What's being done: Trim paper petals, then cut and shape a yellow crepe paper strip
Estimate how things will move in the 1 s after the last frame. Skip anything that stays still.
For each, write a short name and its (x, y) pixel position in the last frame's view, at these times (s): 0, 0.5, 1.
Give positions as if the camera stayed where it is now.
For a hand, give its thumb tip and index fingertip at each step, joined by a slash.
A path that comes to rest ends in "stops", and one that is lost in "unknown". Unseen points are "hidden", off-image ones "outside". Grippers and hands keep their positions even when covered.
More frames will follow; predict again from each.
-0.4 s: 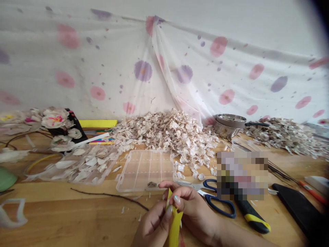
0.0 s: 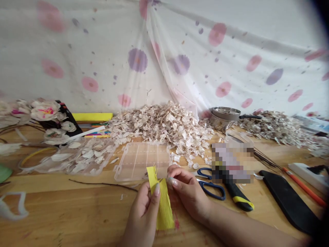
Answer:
yellow crepe paper strip: (162, 200) (164, 195) (164, 185)
right hand: (172, 182)/(171, 179) (169, 179)/(171, 190) (183, 172)/(184, 178)

